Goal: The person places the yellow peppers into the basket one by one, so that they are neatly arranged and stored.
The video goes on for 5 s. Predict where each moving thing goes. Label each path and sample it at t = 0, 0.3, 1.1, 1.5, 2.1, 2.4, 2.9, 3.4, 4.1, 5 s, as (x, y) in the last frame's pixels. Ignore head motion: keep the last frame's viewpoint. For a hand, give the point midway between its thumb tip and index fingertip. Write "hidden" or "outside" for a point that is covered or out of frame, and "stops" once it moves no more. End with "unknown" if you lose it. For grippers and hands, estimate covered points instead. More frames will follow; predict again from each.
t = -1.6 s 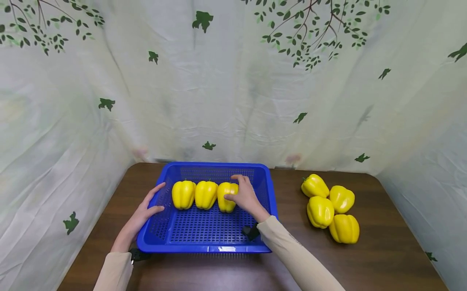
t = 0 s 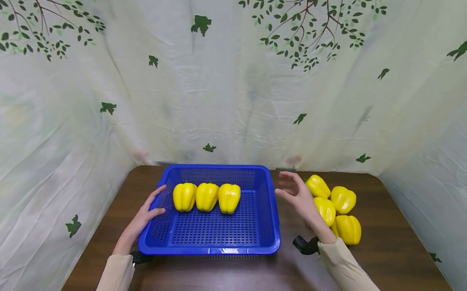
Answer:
yellow bell pepper: (325, 211) (325, 211) (325, 211) (325, 211) (322, 211) (315, 215) (311, 214) (311, 214) (302, 202) (263, 197)
right hand: (271, 180) (285, 182) (314, 201) (318, 207) (318, 208) (312, 211) (307, 212) (306, 213) (298, 200) (259, 195)

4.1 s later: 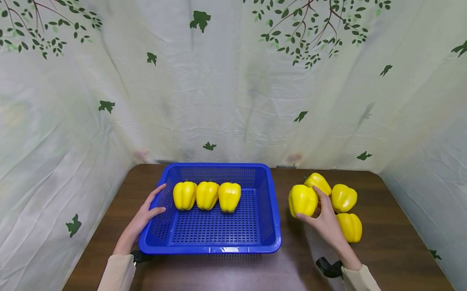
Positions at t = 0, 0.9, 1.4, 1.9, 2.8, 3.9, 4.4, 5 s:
yellow bell pepper: (303, 201) (265, 196) (236, 204) (211, 216) (185, 221) (175, 225) (176, 227) (179, 228)
right hand: (299, 198) (259, 194) (230, 201) (204, 212) (179, 218) (170, 223) (173, 223) (180, 219)

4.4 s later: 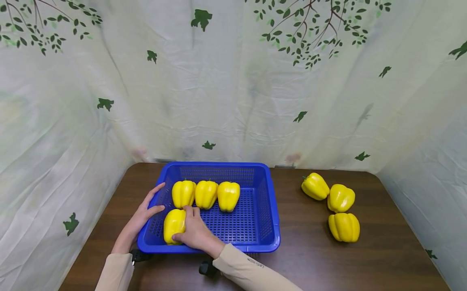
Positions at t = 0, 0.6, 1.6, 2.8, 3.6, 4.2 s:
right hand: (172, 222) (179, 218) (223, 207) (293, 205) (337, 219) (345, 220)

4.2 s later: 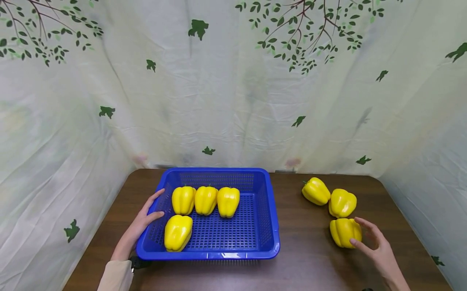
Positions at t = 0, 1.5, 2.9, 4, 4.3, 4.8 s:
yellow bell pepper: (345, 233) (345, 232) (304, 213) (256, 217) (243, 221) (223, 226)
right hand: (346, 225) (340, 233) (303, 213) (253, 217) (240, 220) (220, 225)

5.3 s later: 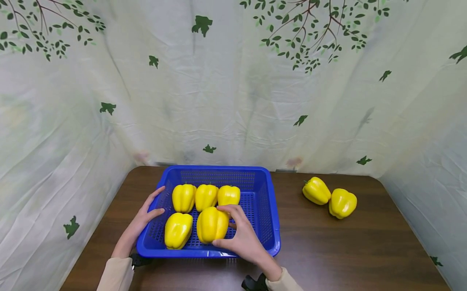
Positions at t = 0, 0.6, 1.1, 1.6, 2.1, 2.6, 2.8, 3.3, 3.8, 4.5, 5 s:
yellow bell pepper: (212, 225) (202, 224) (200, 229) (200, 233) stops
right hand: (208, 223) (196, 223) (195, 228) (194, 231) (198, 230) (210, 224) (222, 219) (250, 207) (271, 203) (309, 202) (327, 200)

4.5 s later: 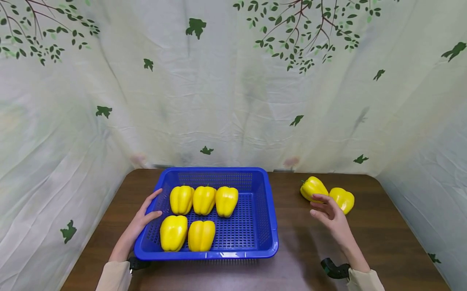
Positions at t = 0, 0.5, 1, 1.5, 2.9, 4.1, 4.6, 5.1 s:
yellow bell pepper: (343, 200) (343, 200) (340, 201) (340, 202) (333, 206) (306, 198) (284, 199) (266, 204)
right hand: (306, 202) (324, 199) (330, 199) (331, 199) (322, 205) (299, 199) (277, 200) (259, 205)

